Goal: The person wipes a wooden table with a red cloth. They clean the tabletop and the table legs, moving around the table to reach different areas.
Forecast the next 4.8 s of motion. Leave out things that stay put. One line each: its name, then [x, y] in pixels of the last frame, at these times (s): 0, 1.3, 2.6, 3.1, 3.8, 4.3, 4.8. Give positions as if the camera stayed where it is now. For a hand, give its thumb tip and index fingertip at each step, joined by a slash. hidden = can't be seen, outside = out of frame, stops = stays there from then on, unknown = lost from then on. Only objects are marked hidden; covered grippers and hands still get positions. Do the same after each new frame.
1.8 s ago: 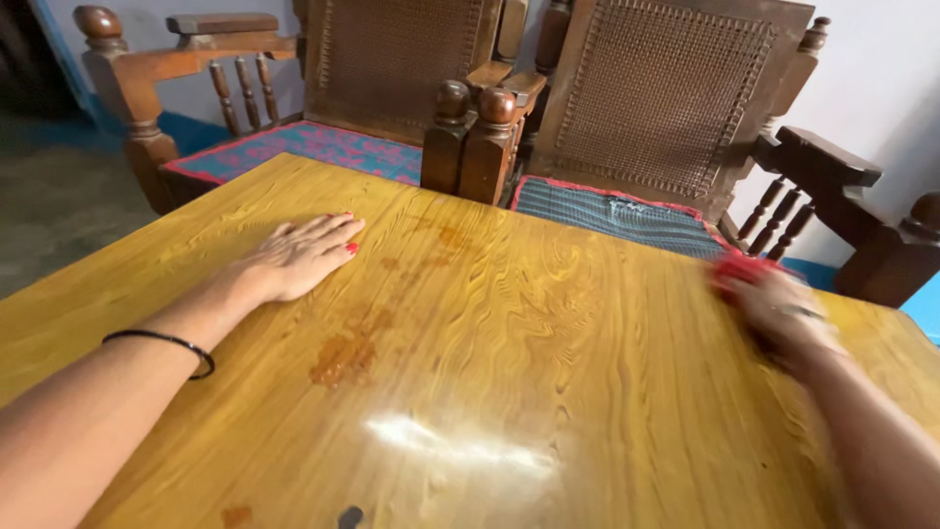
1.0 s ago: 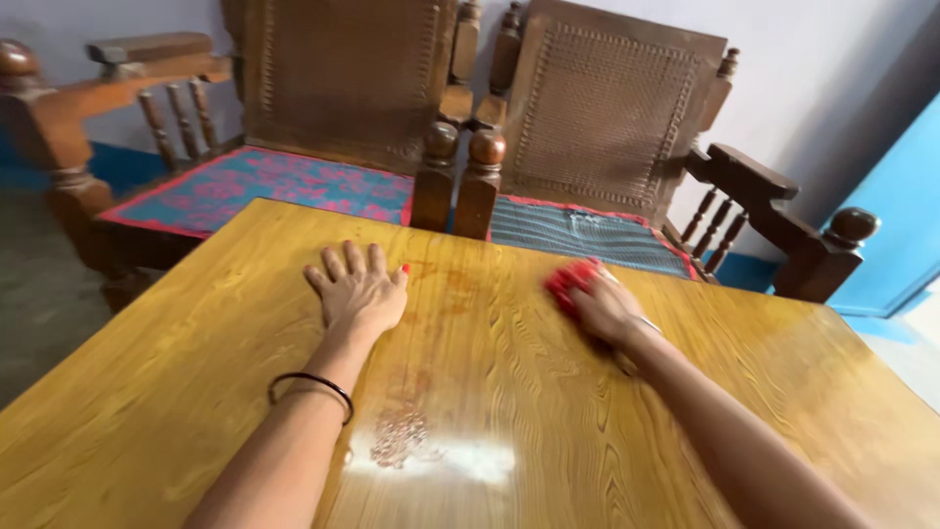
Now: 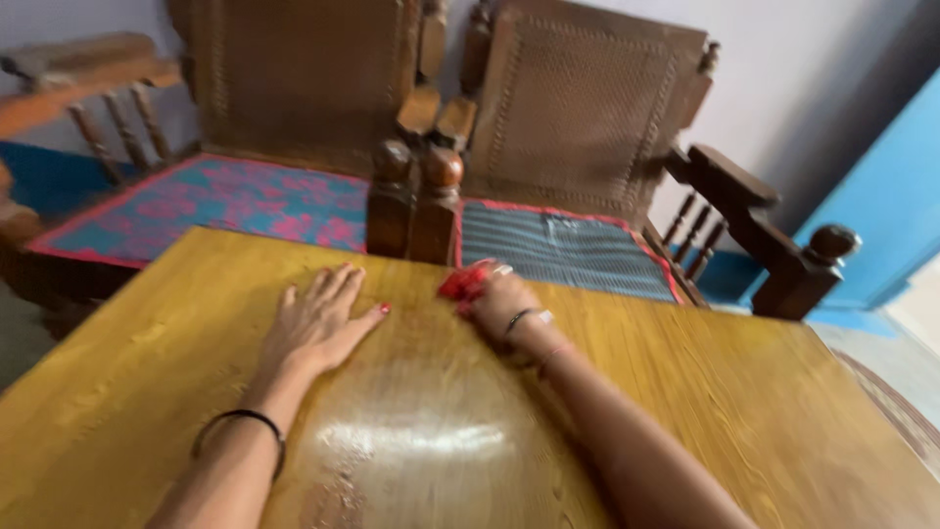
red cloth: [468, 284] [385, 155] [371, 176] [387, 165] [426, 164] [438, 185] [368, 321]
left hand: [379, 312]/[354, 268] [364, 270]/[350, 258] [363, 280]/[353, 267] [363, 277]/[354, 263] [364, 276]/[352, 262] [361, 268]/[352, 255] [331, 285]/[321, 265]
right hand: [469, 311]/[467, 292] [404, 208]/[386, 192] [371, 158]/[391, 163] [391, 143]/[413, 146] [441, 169]/[447, 181] [428, 165]/[432, 173] [364, 307]/[368, 282]

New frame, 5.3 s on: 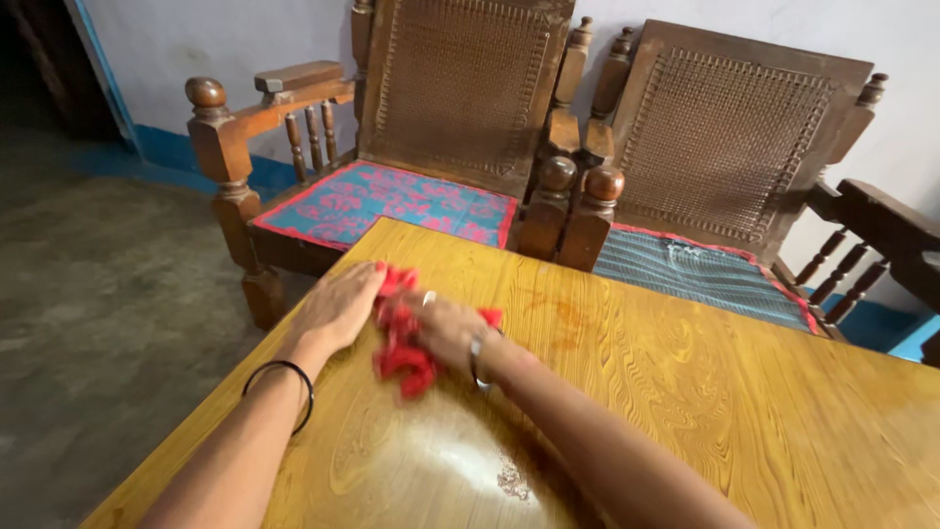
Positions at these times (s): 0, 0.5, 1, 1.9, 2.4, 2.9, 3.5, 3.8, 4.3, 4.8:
red cloth: [402, 331] [468, 260] [462, 374] [290, 414] [468, 286] [515, 298] [470, 338] [472, 373] [685, 400] [807, 390]
left hand: [378, 274]/[375, 265] [381, 283]/[372, 265] [380, 263]/[355, 236] [372, 245]/[372, 237] [402, 291]/[396, 277] [387, 289]/[384, 276] [404, 299]/[401, 277] [405, 296]/[402, 272] [505, 376]/[503, 323] [515, 349]/[504, 303]
right hand: [425, 337]/[402, 311] [456, 255]/[467, 243] [468, 364]/[442, 330] [315, 421]/[294, 397] [464, 306]/[470, 289] [516, 321]/[501, 301] [469, 363]/[471, 345] [455, 449]/[456, 380] [668, 429]/[658, 397] [788, 417]/[773, 377]

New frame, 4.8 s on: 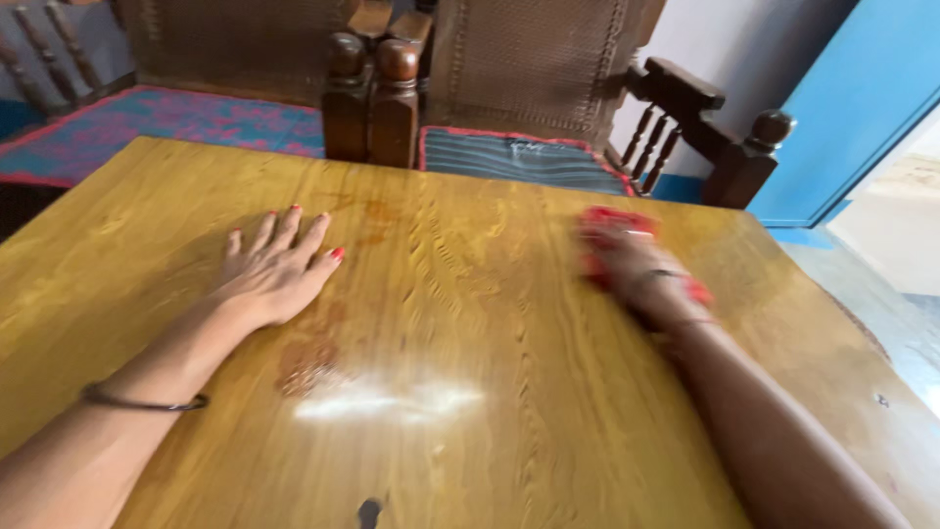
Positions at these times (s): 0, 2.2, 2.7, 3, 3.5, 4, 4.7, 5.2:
red cloth: [617, 242] [324, 395] [639, 286] [249, 391] [587, 261] [348, 214] outside [295, 246]
left hand: [332, 257]/[317, 212] [344, 263]/[333, 217] [337, 257]/[328, 215] [306, 223]/[335, 228] [316, 226]/[326, 217] [79, 177]/[84, 212] outside/[26, 235] [71, 196]/[94, 235]
right hand: [604, 269]/[592, 238] [392, 444]/[368, 360] [573, 344]/[554, 313] [357, 401]/[327, 347] [566, 298]/[563, 264] [325, 263]/[309, 223] outside [292, 285]/[269, 256]

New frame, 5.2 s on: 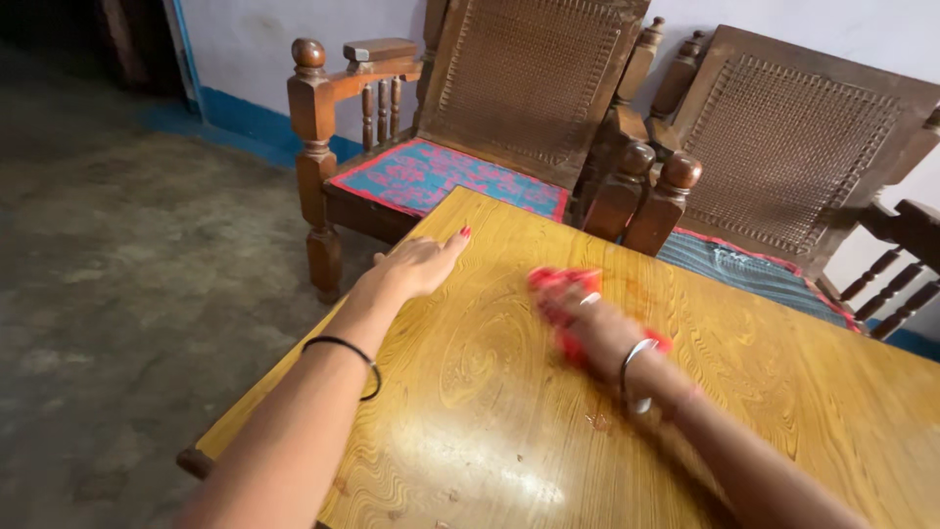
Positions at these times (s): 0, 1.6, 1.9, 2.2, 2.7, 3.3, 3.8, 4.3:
red cloth: [570, 301] [511, 316] [645, 315] [899, 431] [766, 491] outside outside outside
left hand: [464, 233]/[439, 257] [496, 255]/[485, 236] [548, 301]/[534, 262] [591, 326]/[585, 285] [583, 332]/[590, 296] [712, 459]/[694, 395] [759, 501]/[726, 432] [747, 525]/[735, 460]
right hand: [561, 331]/[543, 302] [514, 352]/[487, 322] [634, 348]/[617, 315] [848, 406]/[841, 386] outside/[742, 495] outside outside outside

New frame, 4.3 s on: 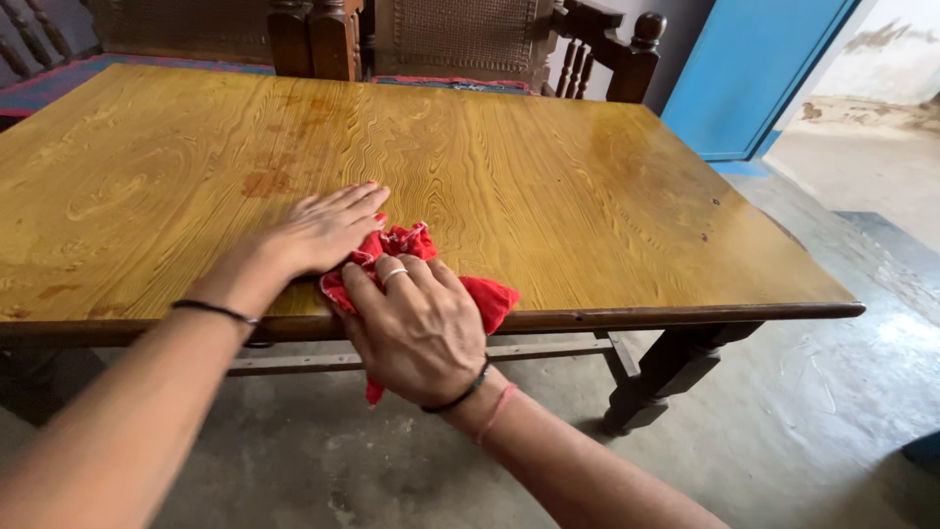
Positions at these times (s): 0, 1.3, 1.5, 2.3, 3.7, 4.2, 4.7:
red cloth: [399, 264] [586, 282] [332, 276] [345, 269] [44, 324] [641, 313] [529, 311]
left hand: [379, 217]/[381, 184] [116, 252]/[123, 211] [73, 247]/[105, 218] outside [169, 269]/[160, 245] [368, 305]/[351, 240] [509, 329]/[495, 246]
right hand: [363, 307]/[369, 269] [545, 298]/[543, 275] [319, 308]/[300, 281] [324, 302]/[285, 273] [147, 358]/[119, 332] [627, 343]/[586, 307] [475, 350]/[456, 321]

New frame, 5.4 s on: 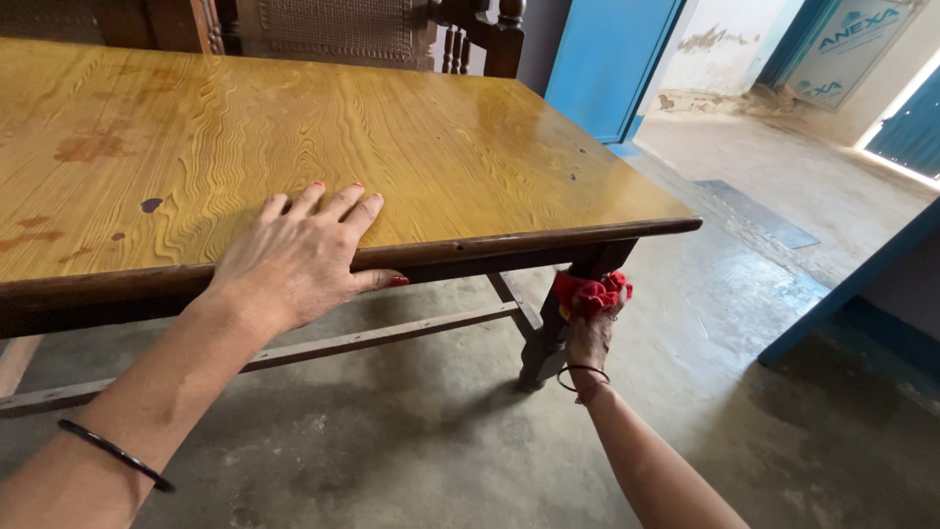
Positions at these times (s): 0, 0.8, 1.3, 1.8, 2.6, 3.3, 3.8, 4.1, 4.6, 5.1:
red cloth: [590, 294] [597, 280] [595, 293] [529, 332] [515, 349] [473, 363] [335, 299] [165, 322] outside outside
left hand: [393, 286]/[379, 195] [397, 288]/[377, 193] [389, 270]/[380, 195] [379, 268]/[376, 199] [386, 251]/[369, 203] [368, 245]/[364, 209] [33, 330]/[10, 232] outside outside outside
right hand: [578, 289]/[627, 271] [565, 292]/[622, 272] [570, 304]/[621, 285] [541, 349]/[547, 320] [532, 367]/[522, 357] [493, 362]/[485, 352] [359, 272]/[345, 267] [202, 286]/[184, 276] outside outside

